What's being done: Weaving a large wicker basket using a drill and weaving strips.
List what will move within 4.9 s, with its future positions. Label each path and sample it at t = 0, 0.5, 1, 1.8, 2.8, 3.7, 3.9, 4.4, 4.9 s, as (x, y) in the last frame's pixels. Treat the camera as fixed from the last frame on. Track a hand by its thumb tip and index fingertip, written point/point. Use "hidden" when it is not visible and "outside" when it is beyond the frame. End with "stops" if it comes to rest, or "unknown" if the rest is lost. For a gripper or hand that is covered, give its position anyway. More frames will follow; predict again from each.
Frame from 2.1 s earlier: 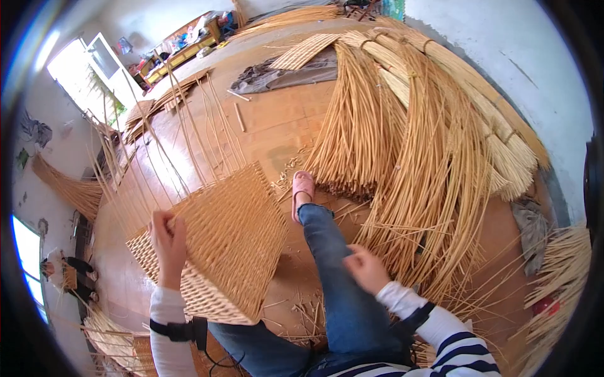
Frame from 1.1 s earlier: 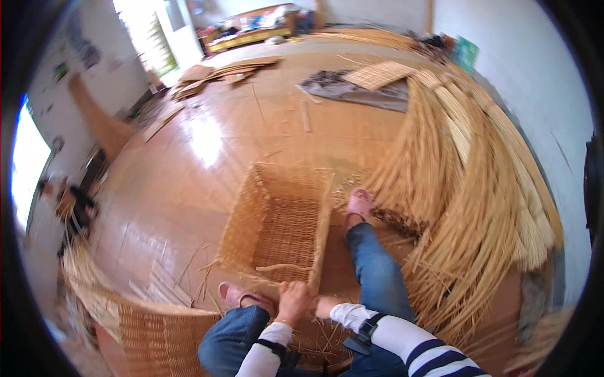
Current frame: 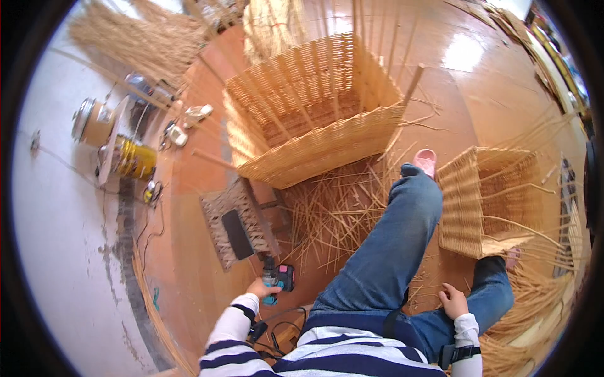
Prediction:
blue cordless drill: (276, 280) (322, 261) (516, 318) (467, 318) (470, 321) (486, 315) stops
left hand: (280, 290)/(268, 284) (311, 276)/(299, 260) (466, 292)/(447, 232) (474, 246)/(465, 256) (471, 249)/(463, 259) (472, 257)/(466, 260) stops
right hand: (443, 293)/(447, 284) (436, 292)/(439, 284) (426, 335)/(473, 300) (457, 319)/(459, 317) (464, 319)/(465, 319) (485, 308)/(483, 307) (487, 305)/(487, 303) (484, 308)/(486, 303) (488, 301)/(488, 300)

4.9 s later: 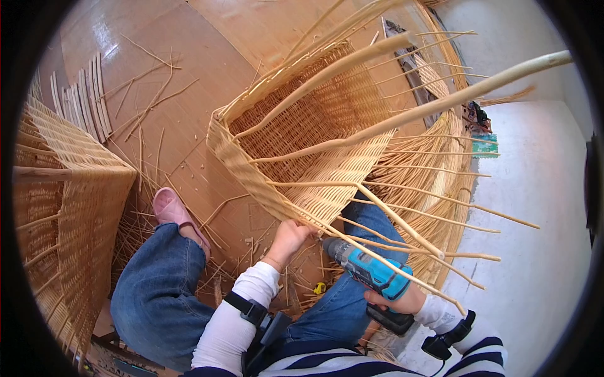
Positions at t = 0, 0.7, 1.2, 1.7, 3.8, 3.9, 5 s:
small rectangular wicker basket: (297, 139) (299, 143) (300, 140) (305, 136) (288, 124) (288, 124) (276, 123)
blue cordless drill: (376, 277) (372, 275) (372, 269) (364, 291) (359, 291) (359, 291) (382, 278)
left hand: (315, 228)/(313, 229) (315, 226)/(314, 228) (316, 223)/(311, 230) (265, 194)/(257, 199) (279, 220)/(297, 215) (277, 219)/(295, 214) (304, 232)/(308, 219)
right hand: (365, 295)/(365, 284) (363, 291)/(362, 280) (359, 291)/(361, 282) (353, 312)/(350, 301) (346, 307)/(344, 295) (345, 307)/(344, 295) (366, 297)/(362, 286)

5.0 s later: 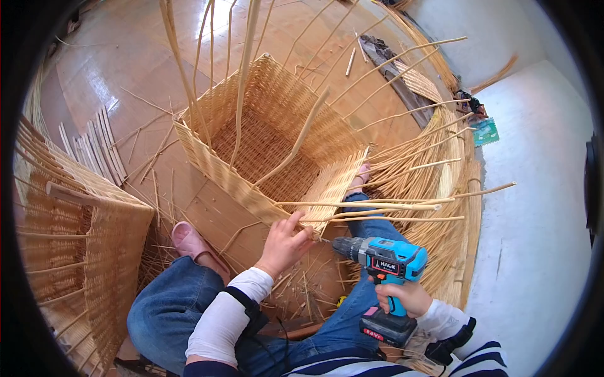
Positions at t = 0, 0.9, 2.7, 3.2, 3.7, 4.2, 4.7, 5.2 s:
small rectangular wicker basket: (269, 149) (263, 153) (264, 150) (277, 152) (296, 150) (296, 150) (306, 155) (310, 155)
blue cordless drill: (389, 270) (386, 267) (378, 263) (418, 287) (376, 292) (359, 245) (351, 234) (382, 234)
left hand: (311, 243)/(312, 229) (309, 244)/(312, 230) (311, 243)/(315, 232) (290, 250)/(309, 232) (276, 265)/(274, 250) (200, 222)/(194, 218) (223, 210)/(227, 209) (322, 238)/(311, 240)
right hand: (376, 291)/(371, 282) (372, 290)/(375, 282) (368, 291)/(364, 275) (405, 309)/(398, 296) (366, 314)/(362, 307) (349, 258)/(349, 256) (336, 243)/(338, 242) (370, 241)/(367, 236)

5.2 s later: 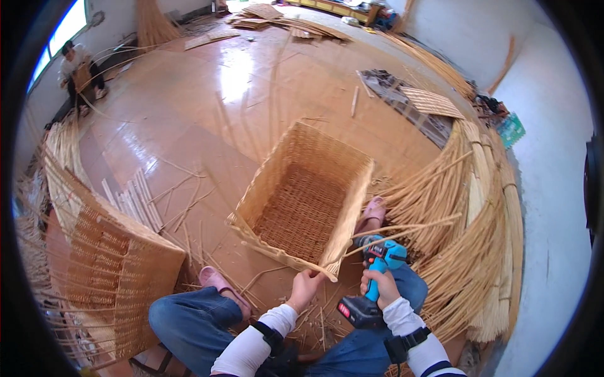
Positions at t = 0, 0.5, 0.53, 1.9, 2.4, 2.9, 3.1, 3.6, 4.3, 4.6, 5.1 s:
small rectangular wicker basket: (304, 200) (375, 230) (375, 230) (305, 200) stops
blue cordless drill: (380, 264) (379, 303) (380, 304) (392, 315) (391, 315) (397, 307) (396, 308) (395, 308) (394, 302) stops
left hand: (325, 273)/(318, 276) outside unknown
right hand: (367, 272)/(367, 268) (366, 313)/(365, 307) (368, 315)/(366, 309) (379, 332)/(380, 327) (378, 332)/(380, 327) (380, 316)/(380, 316) (377, 321)/(379, 318) (377, 320)/(380, 319) (379, 322)/(383, 323) (383, 314)/(382, 316) (383, 320)/(386, 313)

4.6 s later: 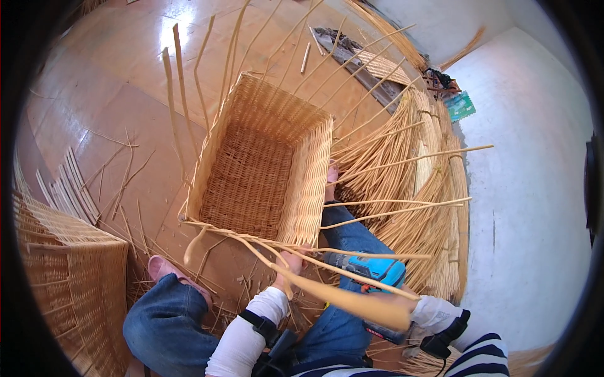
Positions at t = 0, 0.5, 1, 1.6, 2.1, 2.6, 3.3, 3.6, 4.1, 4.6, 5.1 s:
blue cordless drill: (376, 278) (375, 276) (377, 278) (379, 276) (382, 268) (382, 266) (375, 270) (373, 274) (371, 272) (364, 276) (359, 271)
right hand: (365, 294)/(363, 295) (366, 300)/(366, 292) (365, 301)/(363, 293) (369, 298)/(364, 290) (373, 290)/(370, 286) (372, 290)/(370, 285) (369, 294)/(369, 285) (371, 300)/(368, 290) (371, 294)/(374, 294) (365, 298)/(364, 292) (357, 291)/(359, 287)

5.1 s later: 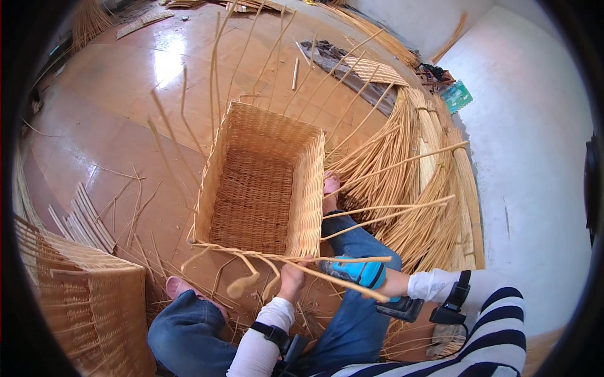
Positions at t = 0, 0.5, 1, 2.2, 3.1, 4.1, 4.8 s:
small rectangular wicker basket: (259, 185) (260, 186) (260, 186) (251, 200) (254, 197) stops
blue cordless drill: (362, 276) (409, 288) (381, 303) (329, 273) (348, 294) (372, 303) (373, 303)
left hand: (310, 258)/(309, 265) (305, 272)/(294, 268) (291, 292)/(294, 272) (218, 282)/(217, 271) (285, 285)/(277, 272) (315, 276)/(305, 263) (314, 276)/(304, 264)
right hand: (361, 295)/(364, 291) (399, 307)/(394, 297) (373, 322)/(367, 314) (309, 268)/(309, 258) (336, 311)/(331, 297) (361, 321)/(362, 318) (361, 322)/(361, 316)

